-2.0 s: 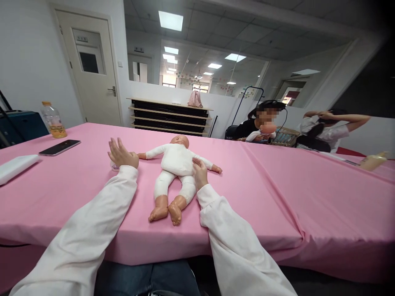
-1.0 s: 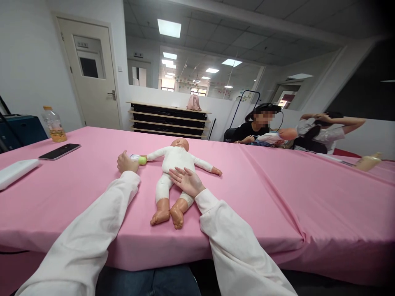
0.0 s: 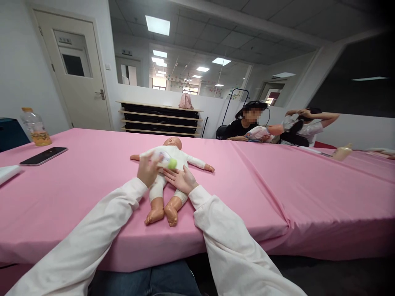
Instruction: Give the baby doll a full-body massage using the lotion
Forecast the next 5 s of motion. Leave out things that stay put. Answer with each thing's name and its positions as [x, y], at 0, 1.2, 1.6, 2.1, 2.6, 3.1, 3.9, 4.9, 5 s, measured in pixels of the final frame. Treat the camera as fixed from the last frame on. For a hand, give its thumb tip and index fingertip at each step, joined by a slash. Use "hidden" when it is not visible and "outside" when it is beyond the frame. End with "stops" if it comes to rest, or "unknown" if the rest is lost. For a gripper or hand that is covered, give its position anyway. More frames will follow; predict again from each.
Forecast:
small lotion bottle with green cap: [167, 161] [159, 164] [139, 162] stops
left hand: [158, 163]/[160, 156] [161, 167]/[158, 157] [146, 166]/[137, 163] [143, 160]/[131, 152] [181, 186]/[188, 174] [178, 184]/[184, 172] [175, 180]/[182, 172] [175, 164]/[174, 157] [173, 163]/[172, 158]
right hand: [183, 164]/[169, 164] [179, 165]/[169, 165] [177, 167]/[169, 165] [176, 167]/[169, 165] [187, 161]/[166, 160] [190, 162]/[170, 158] [183, 163]/[166, 165] [177, 163]/[176, 157] [177, 164]/[178, 158]

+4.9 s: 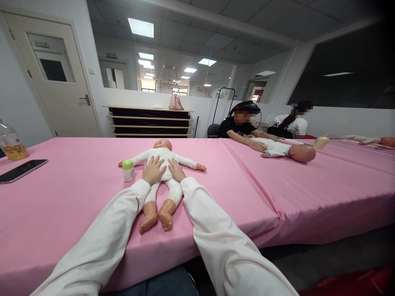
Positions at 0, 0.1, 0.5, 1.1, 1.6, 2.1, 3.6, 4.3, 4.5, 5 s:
left hand: [166, 167]/[165, 160] [164, 166]/[163, 160] [165, 169]/[166, 169] [162, 169]/[164, 169] [159, 167]/[161, 165] [164, 149]/[168, 145] [162, 155]/[162, 149] [147, 159]/[146, 156] [144, 161]/[146, 157] [157, 165]/[162, 163]
right hand: [168, 166]/[167, 160] [169, 166]/[169, 160] [169, 169]/[164, 166] [165, 168]/[165, 168] [169, 166]/[169, 165] [168, 153]/[165, 150] [168, 158]/[169, 151] [185, 161]/[189, 156] [184, 163]/[184, 158] [170, 166]/[167, 163]

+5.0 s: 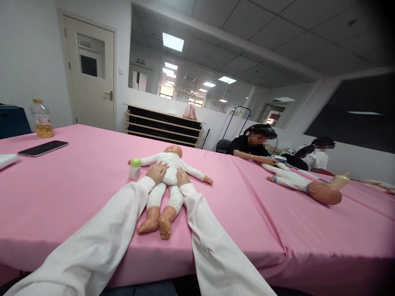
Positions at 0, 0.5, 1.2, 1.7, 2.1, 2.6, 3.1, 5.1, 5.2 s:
left hand: [166, 169]/[170, 168] [172, 176]/[175, 169] [169, 173]/[169, 170] [168, 172]/[169, 168] [169, 173]/[171, 169] [168, 173]/[171, 170] [167, 172]/[171, 169] [150, 168]/[152, 164] [151, 170]/[154, 166]
right hand: [177, 173]/[175, 169] [171, 175]/[169, 170] [173, 173]/[173, 169] [173, 173]/[173, 169] [171, 174]/[171, 168] [171, 173]/[168, 170] [173, 173]/[172, 168] [190, 176]/[188, 170] [183, 179]/[181, 172]

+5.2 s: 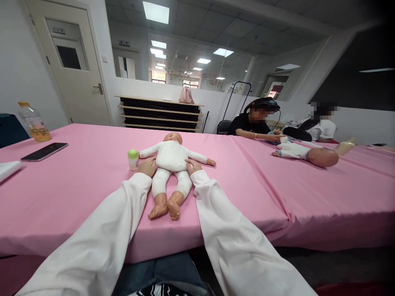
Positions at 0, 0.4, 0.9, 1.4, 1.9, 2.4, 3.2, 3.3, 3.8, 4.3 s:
left hand: [154, 160]/[156, 156] [166, 168]/[165, 157] [164, 167]/[168, 165] [161, 166]/[166, 167] [169, 176]/[172, 175] [169, 168]/[170, 174] [172, 191]/[175, 191] [172, 191]/[175, 192] [167, 188]/[173, 192] [174, 154]/[178, 153]
right hand: [187, 164]/[184, 158] [180, 172]/[174, 166] [177, 177]/[170, 172] [170, 187]/[166, 186] [176, 175]/[171, 174] [176, 176]/[172, 176] [174, 175]/[172, 177] [175, 175]/[173, 177] [180, 186]/[183, 193] [182, 160]/[177, 157]

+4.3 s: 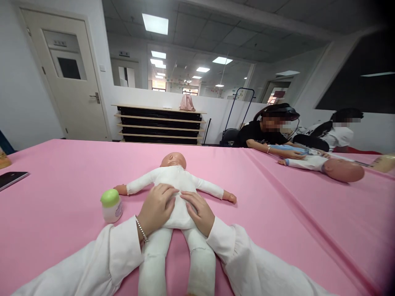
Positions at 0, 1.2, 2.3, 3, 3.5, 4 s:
left hand: [173, 196]/[180, 193] [168, 205]/[171, 200] [171, 184]/[171, 188] [173, 188]/[172, 192] [176, 207]/[172, 208] [173, 185]/[170, 188]
right hand: [186, 203]/[178, 197] [187, 208]/[183, 198] [183, 189]/[181, 186] [181, 192]/[178, 190] [181, 207]/[178, 203] [181, 195]/[178, 189]

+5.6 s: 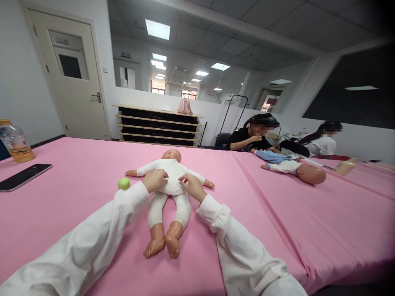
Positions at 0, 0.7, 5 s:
baby doll with white cloth body: [169, 180] [169, 180] [161, 195]
left hand: [167, 180]/[168, 180] [172, 167]/[172, 169] [186, 179]/[188, 164]
right hand: [180, 183]/[177, 181] [177, 173]/[176, 171] [165, 279]/[138, 272]

